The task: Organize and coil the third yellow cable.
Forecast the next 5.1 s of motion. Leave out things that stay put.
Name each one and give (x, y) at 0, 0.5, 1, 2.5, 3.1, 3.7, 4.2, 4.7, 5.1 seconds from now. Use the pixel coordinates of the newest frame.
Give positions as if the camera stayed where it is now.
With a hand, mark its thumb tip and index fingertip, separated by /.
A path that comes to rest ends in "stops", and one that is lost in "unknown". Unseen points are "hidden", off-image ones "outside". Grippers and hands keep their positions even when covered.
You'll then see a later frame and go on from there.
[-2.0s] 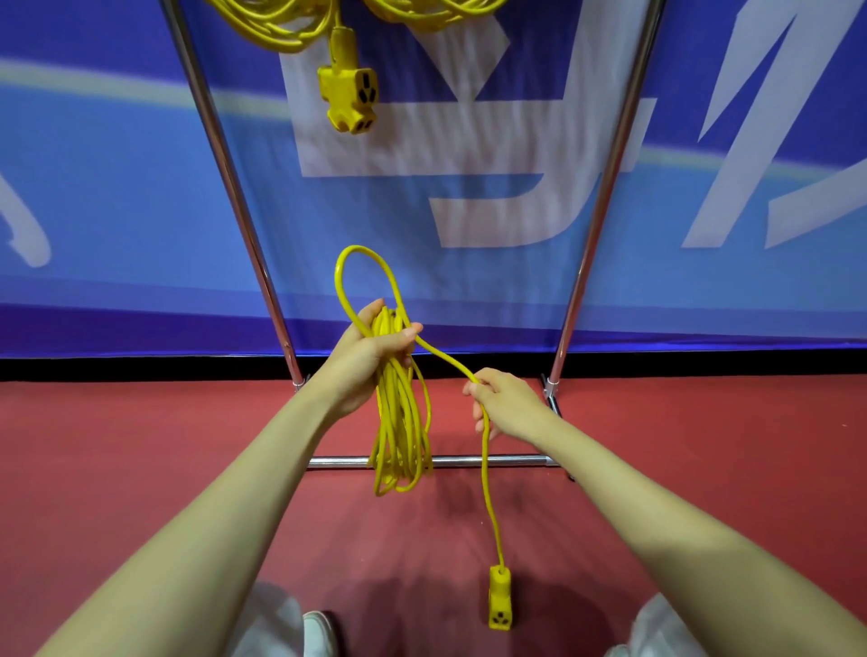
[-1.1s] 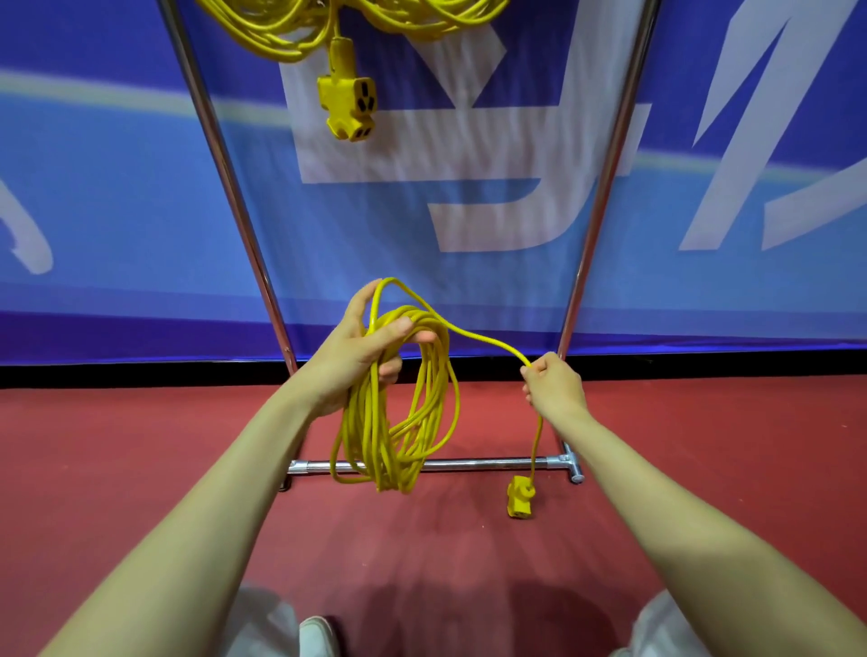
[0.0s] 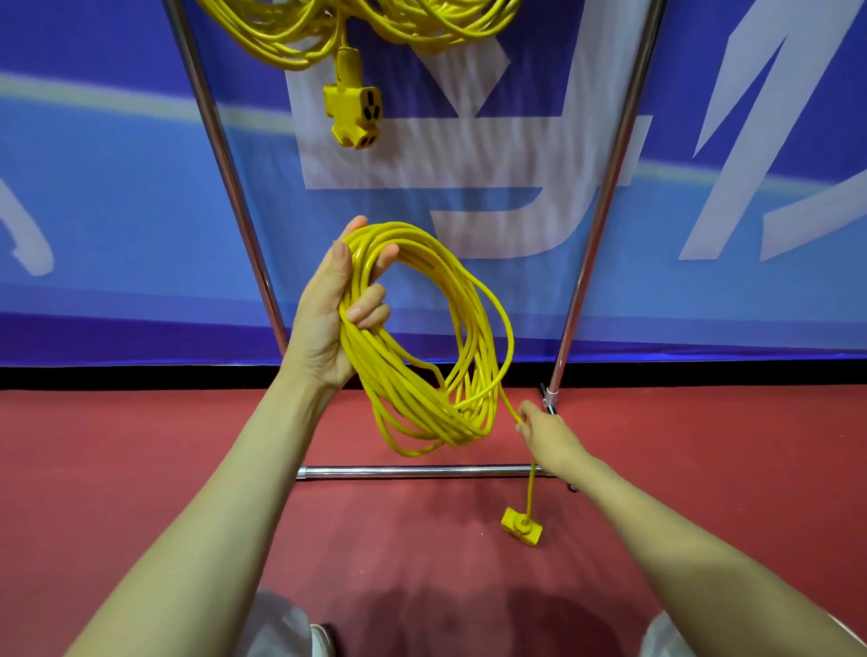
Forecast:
yellow extension cable: (421, 339) (398, 342) (393, 361) (404, 382) (419, 397) (439, 424) (448, 436) (450, 458) (445, 469)
left hand: (350, 241)/(373, 219) (344, 250)/(347, 234) (338, 263)/(330, 273) (351, 272)/(366, 288) (399, 281)/(407, 292) (447, 310)/(450, 322) (462, 323)/(467, 336) (425, 314)/(485, 357) (413, 316)/(499, 366)
right hand: (520, 425)/(521, 425) (471, 449)/(473, 430) (462, 435)/(462, 420) (480, 425)/(477, 420) (446, 403)/(476, 391) (443, 398)/(451, 372) (461, 402)/(446, 370) (478, 398)/(432, 372) (469, 405)/(454, 389)

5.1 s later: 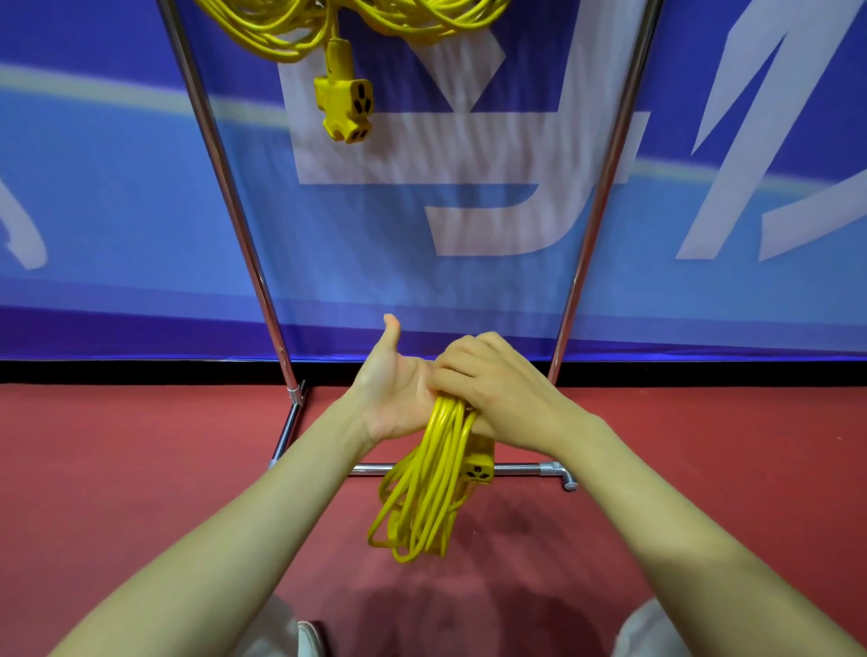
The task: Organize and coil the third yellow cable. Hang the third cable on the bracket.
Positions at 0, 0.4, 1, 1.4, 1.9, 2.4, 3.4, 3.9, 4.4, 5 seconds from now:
yellow extension cable: (431, 467) (436, 479) (484, 441) (461, 453) (447, 440) (477, 419) (523, 257) (591, 58) (639, 111) (647, 128)
left hand: (401, 313)/(488, 364) (442, 327)/(473, 406) (457, 439)/(448, 405) (443, 403)/(442, 365) (447, 406)/(453, 358) (459, 395)/(447, 368) (503, 165)/(492, 156) outside outside outside/(654, 12)
right hand: (456, 403)/(441, 386) (453, 418)/(450, 396) (501, 378)/(511, 353) (510, 399)/(494, 370) (494, 405)/(465, 335) (498, 367)/(502, 304) (562, 185)/(587, 118) outside outside (646, 24)/outside

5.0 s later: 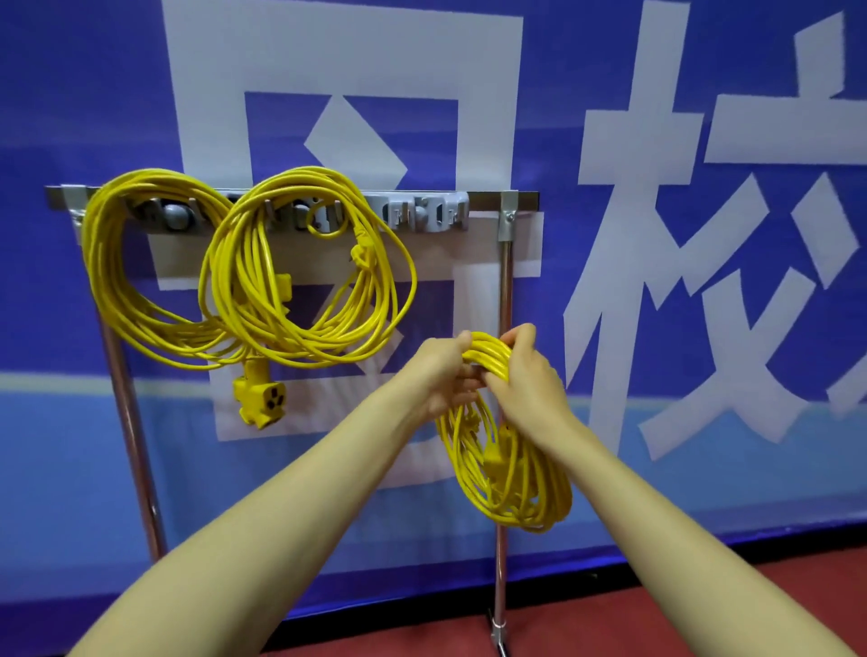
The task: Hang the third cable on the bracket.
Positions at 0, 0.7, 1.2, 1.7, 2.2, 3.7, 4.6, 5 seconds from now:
yellow extension cable: (505, 436) (476, 443) (479, 400) (466, 271) (448, 259) (438, 280) stops
left hand: (472, 335)/(490, 360) (482, 376)/(489, 373) (462, 314)/(480, 303) (439, 197)/(455, 178) (413, 180)/(420, 154) (406, 191)/(409, 164) (400, 198)/(402, 190) (395, 188)/(400, 180)
right hand: (487, 363)/(504, 343) (521, 368)/(496, 335) (500, 317)/(493, 278) (481, 193)/(467, 168) (459, 180)/(442, 155) (473, 231)/(475, 180) (472, 235)/(476, 190) (466, 230)/(475, 187)

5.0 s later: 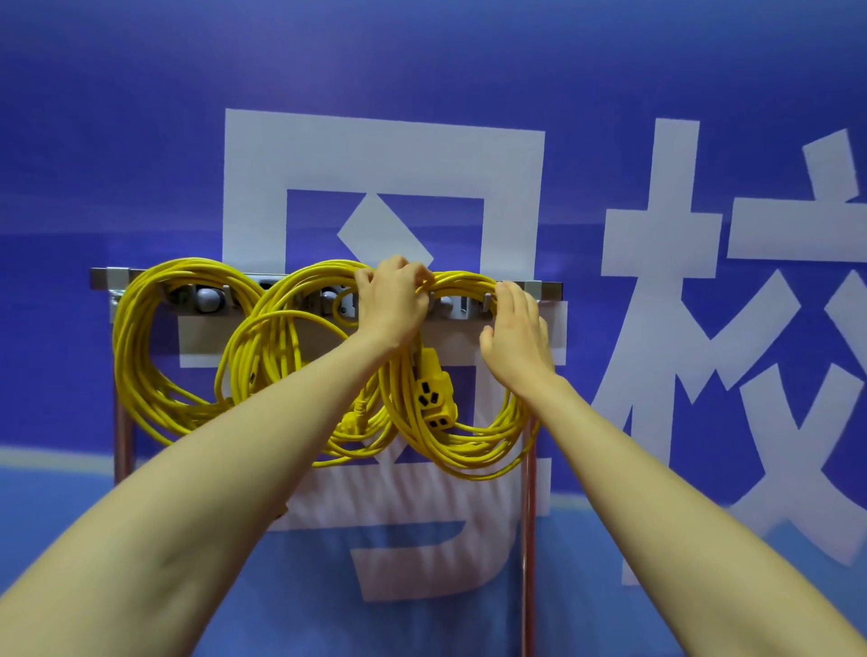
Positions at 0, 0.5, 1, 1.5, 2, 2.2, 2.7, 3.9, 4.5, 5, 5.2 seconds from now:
left hand: (422, 280)/(427, 272) (425, 286)/(421, 278) (423, 286)/(421, 280) (422, 298)/(422, 287) (419, 302)/(420, 283) (417, 301)/(418, 277) (378, 327)/(380, 316) (418, 311)/(420, 290) (422, 310)/(423, 300) (376, 288)/(395, 288) (375, 286)/(391, 286)
right hand: (491, 321)/(500, 280) (452, 292)/(451, 253) (447, 279)/(448, 268) (444, 286)/(445, 270) (449, 287)/(453, 277) (472, 300)/(461, 264) (448, 295)/(451, 277) (444, 276)/(450, 276) (450, 298)/(446, 287) (352, 364)/(368, 357) (343, 355)/(353, 348)

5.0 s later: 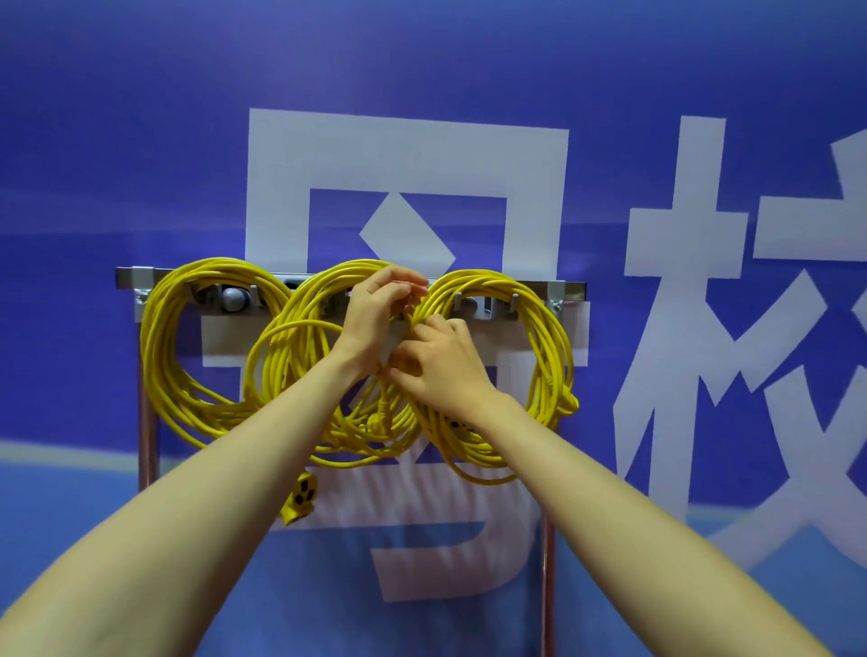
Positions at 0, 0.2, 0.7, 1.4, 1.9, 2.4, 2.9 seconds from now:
left hand: (405, 288)/(425, 288) (405, 286)/(421, 286) (340, 329)/(339, 317) (363, 273)/(358, 267) (365, 282)/(361, 274) (382, 273)/(363, 271) (372, 296)/(360, 288)
right hand: (381, 365)/(395, 357) (372, 355)/(380, 348) (396, 342)/(400, 332) (399, 280)/(407, 280) (402, 298)/(407, 284) (413, 294)/(407, 288) (405, 314)/(407, 312)

